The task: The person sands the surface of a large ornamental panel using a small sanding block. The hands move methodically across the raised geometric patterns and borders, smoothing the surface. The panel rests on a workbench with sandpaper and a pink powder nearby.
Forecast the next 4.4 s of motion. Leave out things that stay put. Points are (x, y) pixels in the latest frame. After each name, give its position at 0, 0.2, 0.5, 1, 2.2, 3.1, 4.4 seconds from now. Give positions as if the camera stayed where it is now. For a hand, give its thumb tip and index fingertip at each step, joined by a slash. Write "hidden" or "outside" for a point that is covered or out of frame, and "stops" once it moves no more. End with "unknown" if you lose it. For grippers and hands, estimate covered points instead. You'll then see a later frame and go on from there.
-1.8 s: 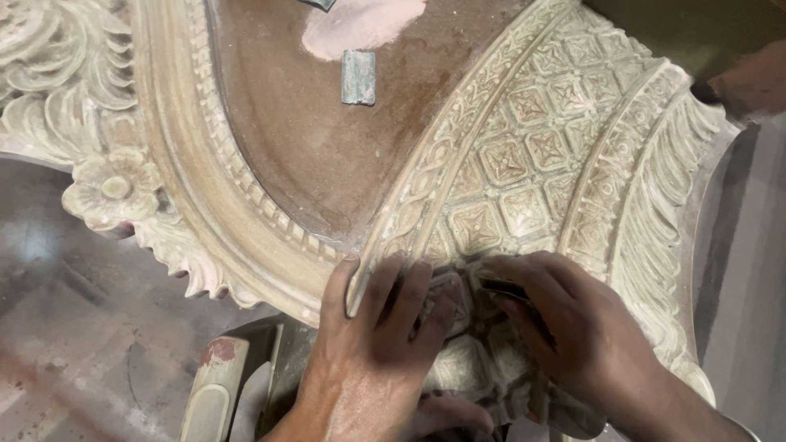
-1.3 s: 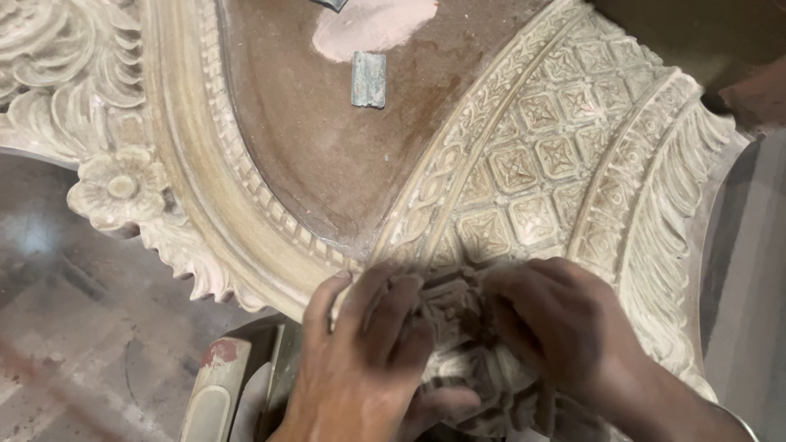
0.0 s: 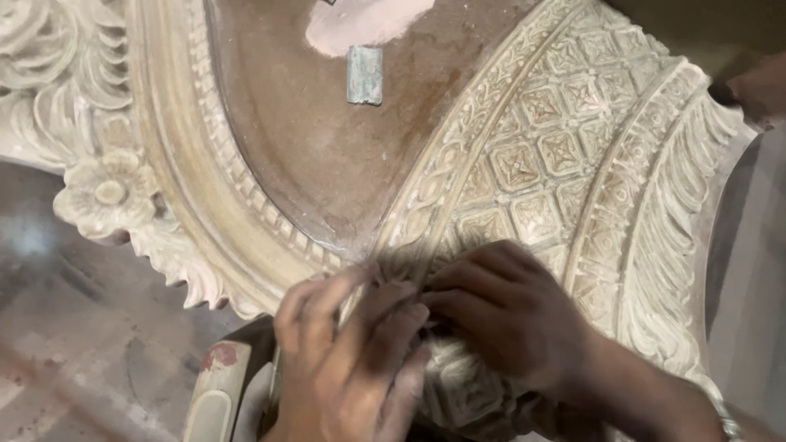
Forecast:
left hand: (423, 351)/(410, 310) (455, 389)/(417, 319) (468, 413)/(443, 326) (460, 402)/(428, 321) (463, 400)/(423, 317) (467, 397)/(429, 304) (462, 407)/(416, 310)
right hand: (449, 327)/(444, 301) (541, 292)/(535, 258) (524, 328)/(531, 296) (481, 324)/(476, 291) (471, 324)/(458, 307) (486, 361)/(470, 318) (483, 368)/(463, 336)

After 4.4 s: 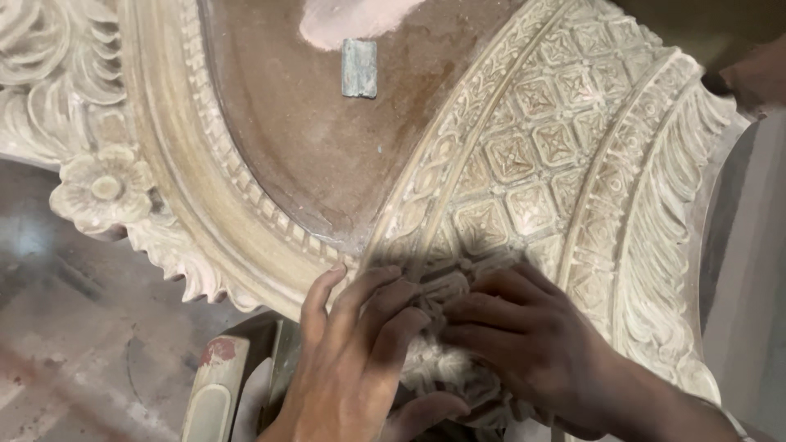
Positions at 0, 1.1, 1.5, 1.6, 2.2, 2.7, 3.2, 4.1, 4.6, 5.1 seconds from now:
small folded gray sandpaper: hidden (424, 298) (453, 284) (454, 283) (464, 284) (478, 283) (516, 278) (607, 265) (578, 275) (524, 293)
left hand: (460, 403)/(414, 310) (412, 311)/(444, 300) (433, 294)/(453, 272) (435, 287)/(455, 267) (436, 297)/(460, 287) (458, 297)/(478, 281) (464, 311)/(475, 289) (613, 266)/(613, 263) (455, 286)/(452, 284) (447, 297)/(438, 299)
right hand: (481, 365)/(461, 334) (543, 259)/(522, 241) (512, 268)/(503, 257) (504, 268)/(494, 263) (504, 272)/(497, 256) (516, 263)/(500, 248) (511, 267)/(498, 254) (575, 287)/(555, 266) (597, 267)/(591, 252) (530, 294)/(523, 267)

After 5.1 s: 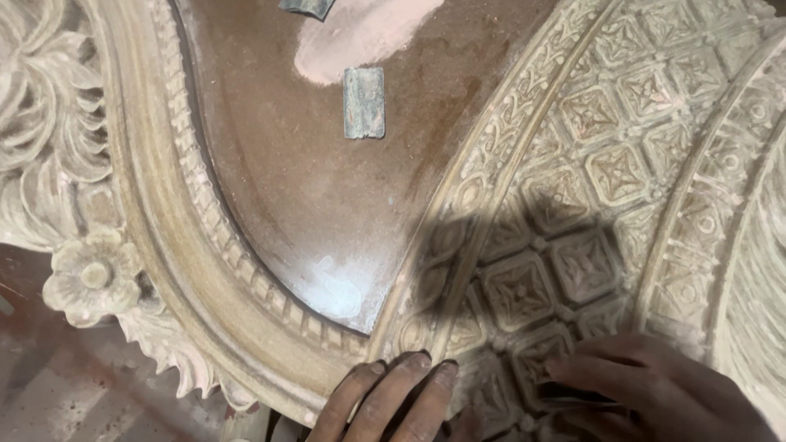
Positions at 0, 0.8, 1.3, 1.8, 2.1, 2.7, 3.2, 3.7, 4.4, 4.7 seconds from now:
left hand: (453, 407)/(442, 405) outside outside/(441, 380) outside/(454, 381) outside/(465, 379) outside/(462, 368) outside/(471, 357) outside/(479, 352) outside/(484, 359) outside/(502, 364)
right hand: (585, 397)/(577, 356) outside/(515, 436) (531, 437)/(532, 394) outside/(532, 419) (522, 373)/(507, 351) (554, 360)/(546, 325) (526, 365)/(514, 326) (491, 334)/(508, 348) (517, 342)/(526, 319) (524, 348)/(526, 314)

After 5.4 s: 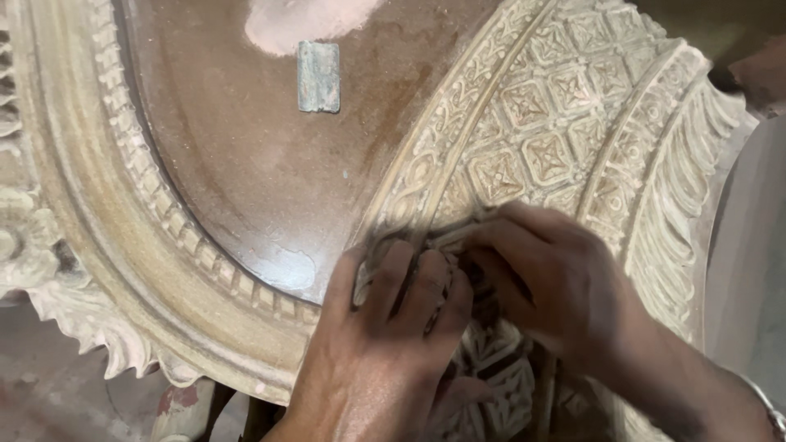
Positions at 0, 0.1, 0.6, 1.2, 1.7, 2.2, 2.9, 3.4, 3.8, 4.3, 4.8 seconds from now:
small folded gray sandpaper: hidden hidden hidden hidden hidden hidden hidden hidden hidden (574, 237) (531, 278)
left hand: (497, 373)/(460, 290) (472, 380)/(456, 305) (460, 403)/(416, 309) (424, 399)/(390, 353) (413, 395)/(383, 353) (416, 389)/(371, 382) (429, 410)/(353, 389) (432, 421)/(356, 388) (391, 388)/(356, 387) (458, 411)/(434, 288) (484, 360)/(458, 293)
right hand: (469, 258)/(472, 247) (489, 230)/(486, 242) (464, 279)/(452, 250) (425, 307)/(414, 276) (434, 327)/(411, 285) (425, 325)/(412, 303) (424, 332)/(404, 306) (419, 334)/(398, 306) (429, 367)/(414, 334) (575, 260)/(562, 227) (524, 294)/(517, 254)

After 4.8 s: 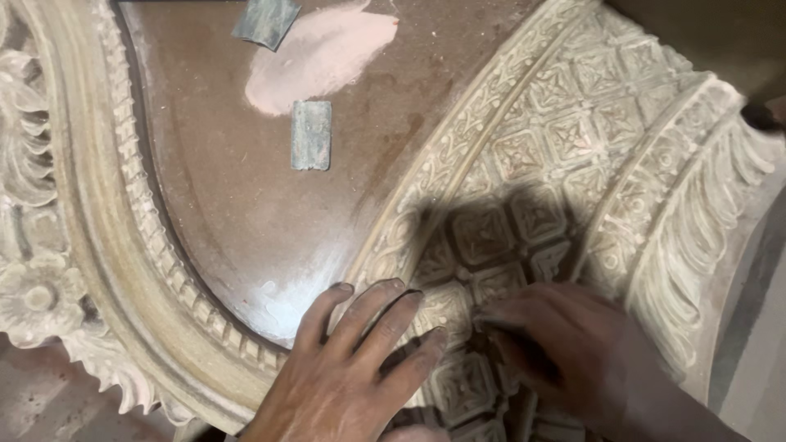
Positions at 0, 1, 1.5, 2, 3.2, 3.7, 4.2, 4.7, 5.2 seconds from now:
small folded gray sandpaper: (510, 336) hidden hidden (451, 307) (474, 314) (503, 329) (476, 392) (453, 319) hidden
left hand: (443, 427)/(430, 347) (420, 398)/(401, 347) (416, 402)/(398, 344) (398, 385)/(375, 338) (436, 436)/(421, 330) (422, 401)/(409, 336) (424, 371)/(447, 376) (415, 367)/(410, 322) (373, 376)/(408, 329)
right hand: (503, 352)/(495, 310) (467, 348)/(437, 304) (479, 337)/(452, 297) (446, 343)/(429, 300) (490, 351)/(485, 314) (489, 360)/(484, 313) (495, 403)/(490, 386) (477, 340)/(471, 312) (463, 361)/(449, 308)

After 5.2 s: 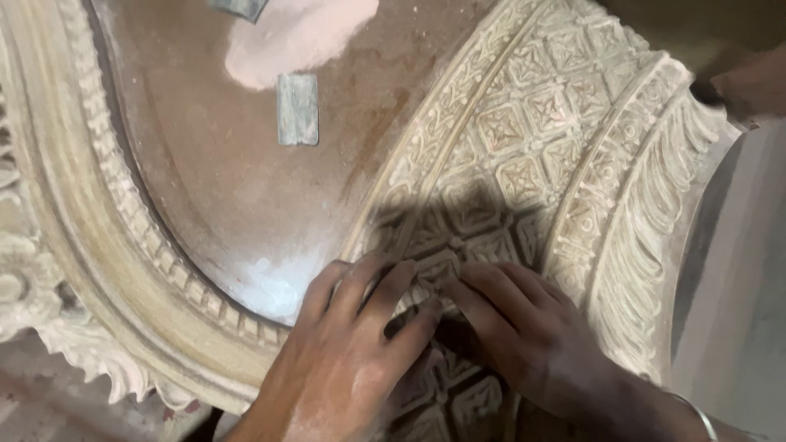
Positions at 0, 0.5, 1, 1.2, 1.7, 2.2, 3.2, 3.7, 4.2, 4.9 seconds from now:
small folded gray sandpaper: hidden hidden hidden hidden hidden hidden hidden hidden (582, 208) (583, 225)
left hand: (392, 354)/(424, 306) (410, 346)/(403, 311) (421, 351)/(398, 326) (421, 353)/(395, 333) (428, 356)/(388, 281) (422, 342)/(382, 267) (427, 327)/(387, 274) (428, 317)/(396, 269) (478, 353)/(440, 241) (518, 373)/(486, 260)
right hand: (480, 334)/(467, 283) (470, 312)/(455, 282) (445, 322)/(434, 288) (457, 309)/(431, 283) (437, 253)/(433, 232) (462, 230)/(452, 231) (428, 268)/(430, 245) (435, 255)/(445, 252) (572, 212)/(571, 183) (569, 245)/(574, 215)

